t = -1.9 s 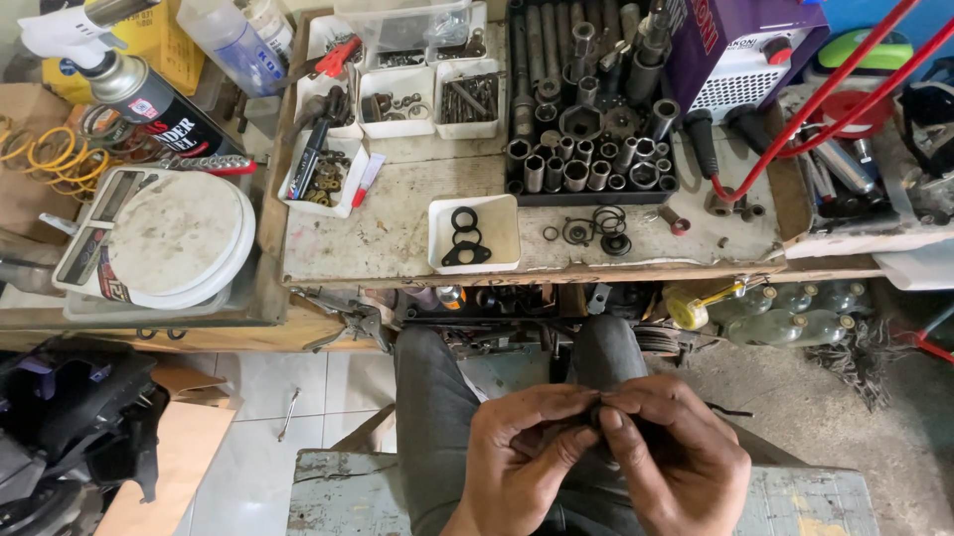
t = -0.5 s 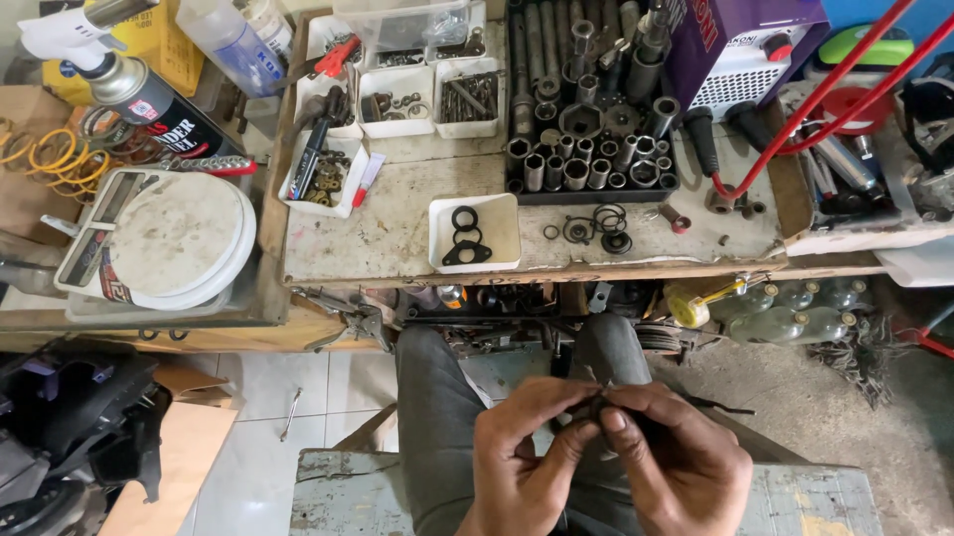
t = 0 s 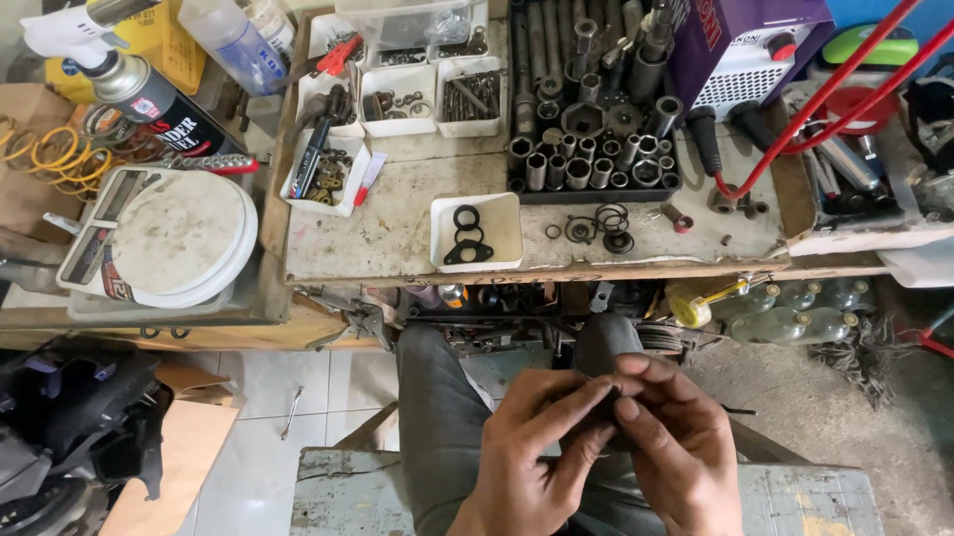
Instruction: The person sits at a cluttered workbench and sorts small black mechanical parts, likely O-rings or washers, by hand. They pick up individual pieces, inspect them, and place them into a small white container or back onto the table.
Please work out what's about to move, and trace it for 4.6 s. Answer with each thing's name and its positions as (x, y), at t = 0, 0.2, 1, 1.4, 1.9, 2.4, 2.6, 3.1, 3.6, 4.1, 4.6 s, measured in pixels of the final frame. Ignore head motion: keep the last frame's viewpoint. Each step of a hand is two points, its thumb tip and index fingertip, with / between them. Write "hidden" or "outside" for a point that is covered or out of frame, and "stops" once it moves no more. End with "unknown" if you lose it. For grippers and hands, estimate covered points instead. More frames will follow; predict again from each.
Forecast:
dark grey rag: (599, 424) (597, 417) (596, 417) (607, 408) (625, 387) (636, 381) (640, 379) (632, 387) (633, 394) (642, 373) (600, 414)
small black rubber ring: (611, 396) (605, 402) (597, 401) (468, 234) (474, 238) stops
black rubber O-ring: (611, 219) (611, 219) (611, 219) (611, 219) (611, 219) (611, 219) (611, 219) (590, 229) (568, 239) (616, 348) (584, 403)
left hand: (610, 428)/(612, 387) (610, 427)/(605, 391) (602, 419)/(592, 382) (482, 248)/(463, 209) (464, 258)/(472, 233) (625, 264)/(627, 247) (623, 256)/(617, 248) (604, 247)/(610, 233) (579, 238)/(586, 239) (613, 363)/(622, 355) (570, 424)/(580, 392)
right hand: (627, 413)/(624, 361) (625, 411)/(613, 367) (618, 420)/(617, 390) (659, 417)/(661, 394) (674, 397)/(678, 376) (691, 392)/(694, 374) (692, 392)/(694, 375) (691, 395)/(695, 377) (682, 382)/(681, 366) (681, 378)/(685, 356) (607, 432)/(600, 409)

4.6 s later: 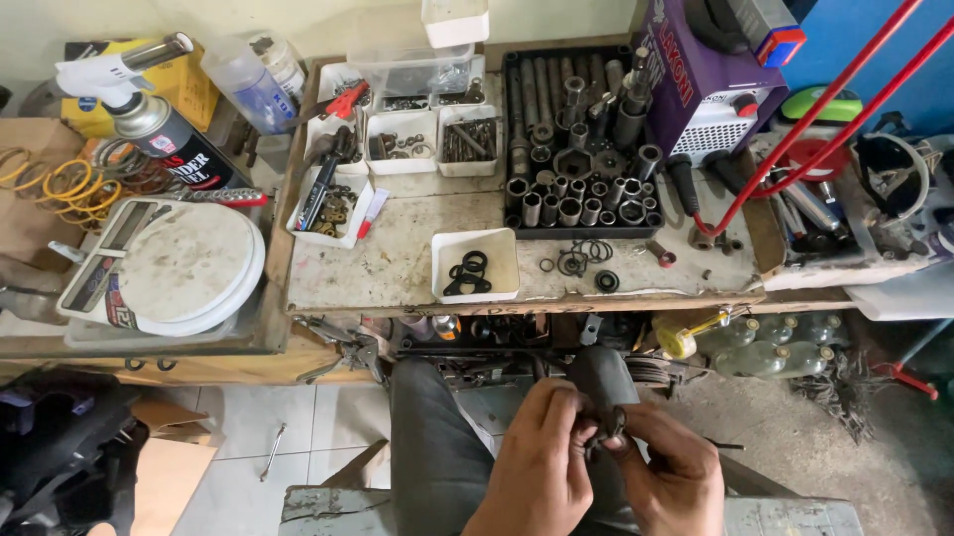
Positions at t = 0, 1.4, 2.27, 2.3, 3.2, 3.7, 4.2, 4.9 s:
dark grey rag: (602, 427) (591, 414) (583, 429) (581, 428) (578, 446) (574, 434) (566, 419) (557, 389)
black rubber O-ring: (587, 417) (584, 408) (583, 407) (581, 407) hidden hidden (558, 405) (556, 365)
left hand: (574, 436)/(585, 404) (579, 424)/(587, 411) (582, 418)/(577, 404) (584, 417)/(580, 400) (562, 425)/(576, 399) (557, 425)/(571, 405) (552, 416)/(554, 392) (551, 373)/(552, 357)
right hand: (608, 446)/(602, 424) (589, 424)/(586, 402) (596, 426)/(589, 401) (597, 426)/(592, 398) (581, 446)/(580, 431) (583, 445)/(581, 433) (570, 439)/(573, 417) (569, 393)/(568, 373)

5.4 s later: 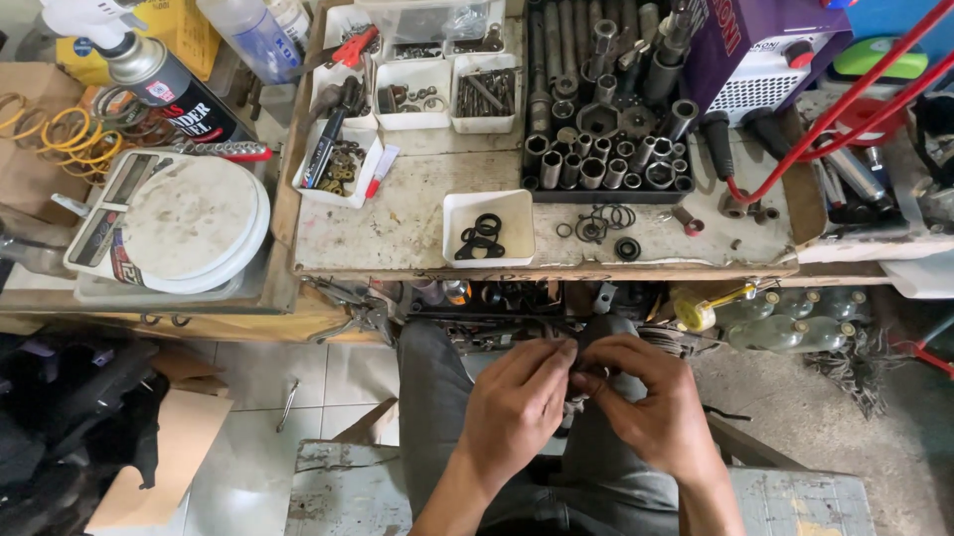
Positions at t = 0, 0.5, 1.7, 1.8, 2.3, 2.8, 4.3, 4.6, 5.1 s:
dark grey rag: (575, 381) (578, 381) (575, 390) (577, 392) (587, 382) (596, 389) (617, 392) (617, 400) (604, 393)
black rubber O-ring: hidden hidden (575, 366) hidden hidden hidden (610, 372) (608, 371) (598, 373)
left hand: (566, 364)/(573, 343) (570, 374)/(573, 331) (565, 373)/(570, 350) (568, 376)/(577, 352) (571, 372)/(584, 343) (593, 379)/(597, 348) (600, 384)/(599, 366) (605, 381)/(610, 368) (589, 394)/(617, 360)
right hand: (586, 386)/(577, 362) (587, 392)/(585, 374) (604, 386)/(611, 334) (598, 388)/(599, 346) (600, 379)/(590, 354) (606, 389)/(606, 380) (620, 389)/(622, 377) (633, 402)/(622, 376) (601, 400)/(605, 373)

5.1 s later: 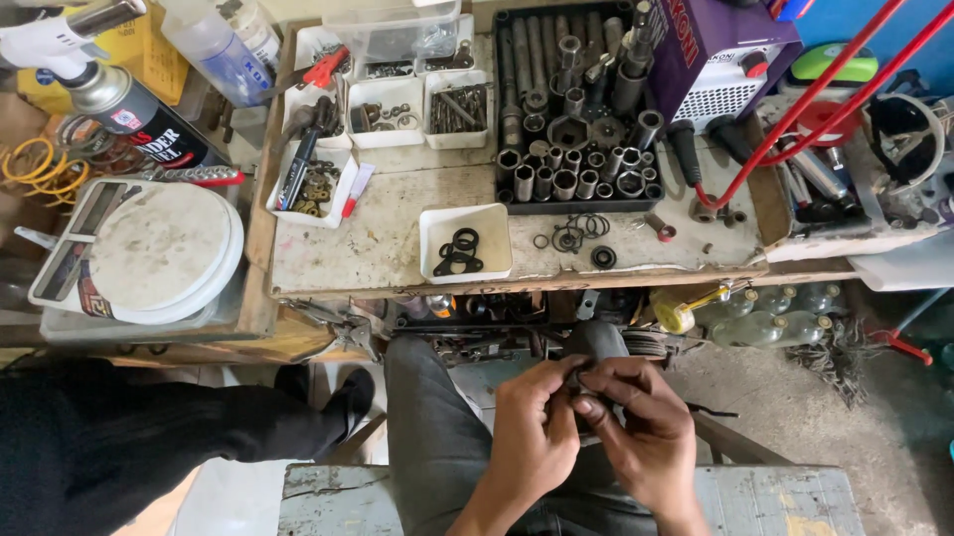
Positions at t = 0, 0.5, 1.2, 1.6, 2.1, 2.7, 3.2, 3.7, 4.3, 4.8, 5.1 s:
dark grey rag: (581, 400) (579, 400) (578, 405) (584, 411) (580, 413) (571, 412) (578, 424) (586, 418) (582, 410) (582, 422) (593, 407)
left hand: (566, 402)/(591, 367) (576, 389)/(592, 367) (569, 397)/(578, 390) (564, 392)/(574, 384) (566, 397)/(578, 386) (562, 397)/(568, 398) (570, 404)/(575, 407) (575, 416)/(584, 411) (576, 406)/(581, 421) (575, 408)/(584, 392) (566, 402)/(572, 392)
right hand: (579, 408)/(581, 380) (591, 388)/(595, 370) (589, 383)/(584, 375) (598, 387)/(591, 363) (588, 398)/(577, 382) (593, 405)/(593, 395) (589, 407)/(590, 397) (591, 408)/(594, 391) (595, 414)/(599, 404) (597, 398)/(604, 389) (619, 400)/(625, 389)

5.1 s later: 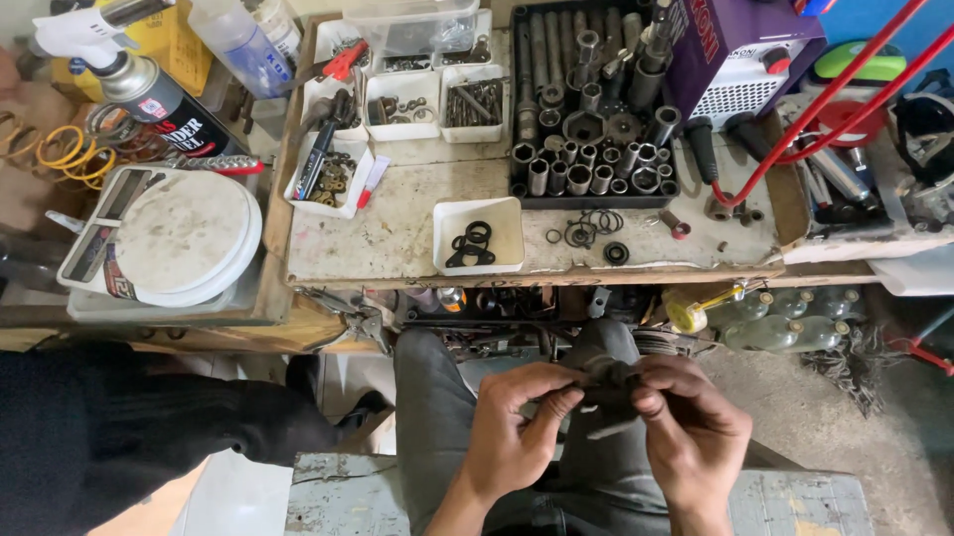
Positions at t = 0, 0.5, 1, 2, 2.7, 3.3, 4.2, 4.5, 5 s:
dark grey rag: (608, 402) (590, 409) (586, 419) (610, 420) (669, 412) (670, 415) (668, 411) (671, 388) (636, 378)
black rubber O-ring: (581, 386) (572, 372) (584, 377) (474, 234) stops
thick black round seal: (616, 253) (616, 253) (616, 253) (616, 253) (616, 253) (612, 247) (606, 237) (632, 290) (640, 347)
left hand: (582, 395)/(588, 386) (569, 380)/(579, 367) (582, 392)/(590, 387) (487, 246)/(475, 205) (622, 276)/(623, 245) (603, 275)/(605, 258) (602, 246)/(604, 230) (645, 301)/(646, 293) (630, 358)/(639, 345)
right hand: (634, 396)/(641, 385) (625, 410)/(630, 382) (602, 394)/(602, 373) (671, 387)/(662, 385) (728, 381)/(715, 384) (721, 386)/(708, 386) (722, 375)/(708, 374) (734, 362)/(731, 351) (656, 369)/(658, 344)

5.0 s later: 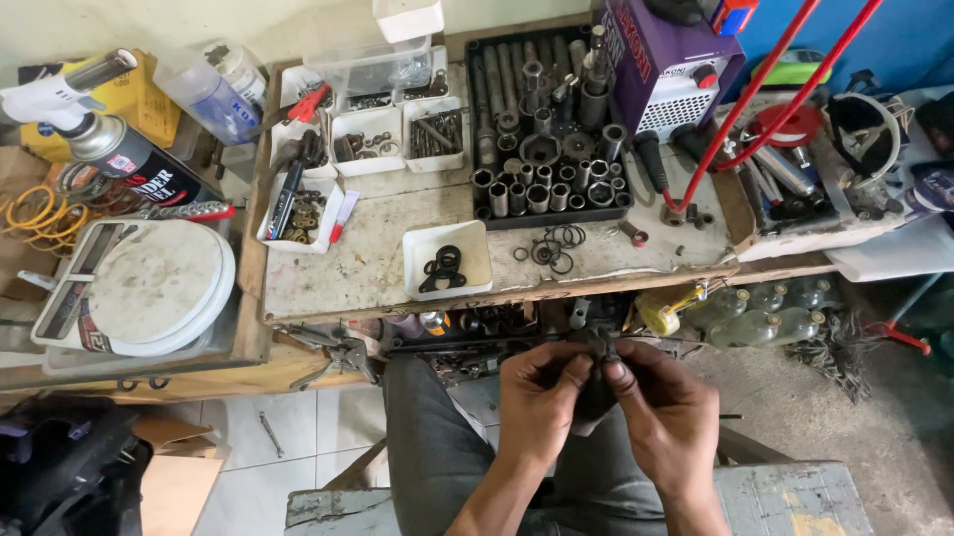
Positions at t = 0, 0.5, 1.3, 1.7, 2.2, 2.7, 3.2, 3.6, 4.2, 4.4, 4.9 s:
dark grey rag: (595, 384) (615, 379) (592, 393) (601, 398) (593, 397) (565, 406) (533, 401) (549, 383) (543, 391) (547, 406) (556, 426)
thick black round seal: (595, 354) (630, 349) (606, 370) (603, 374) (600, 381) (554, 390) (549, 378) (545, 369) (544, 378) (551, 386) (561, 388)
left hand: (588, 366)/(595, 352) (573, 272)/(557, 240) (609, 388)/(606, 369) (573, 372)/(576, 346) (587, 398)/(572, 342) (552, 400)/(544, 355) (497, 376)/(496, 360) (540, 390)/(528, 343) (539, 391)/(535, 378) (538, 399)/(544, 388) (543, 429)/(554, 391)
right hand: (613, 374)/(613, 349) (670, 367)/(662, 347) (617, 377)/(611, 357) (645, 370)/(653, 360) (635, 379)/(631, 364) (589, 392)/(589, 377) (547, 415)/(545, 358) (565, 401)/(562, 369) (567, 393)/(564, 374) (564, 410)/(569, 399) (576, 404)/(573, 386)

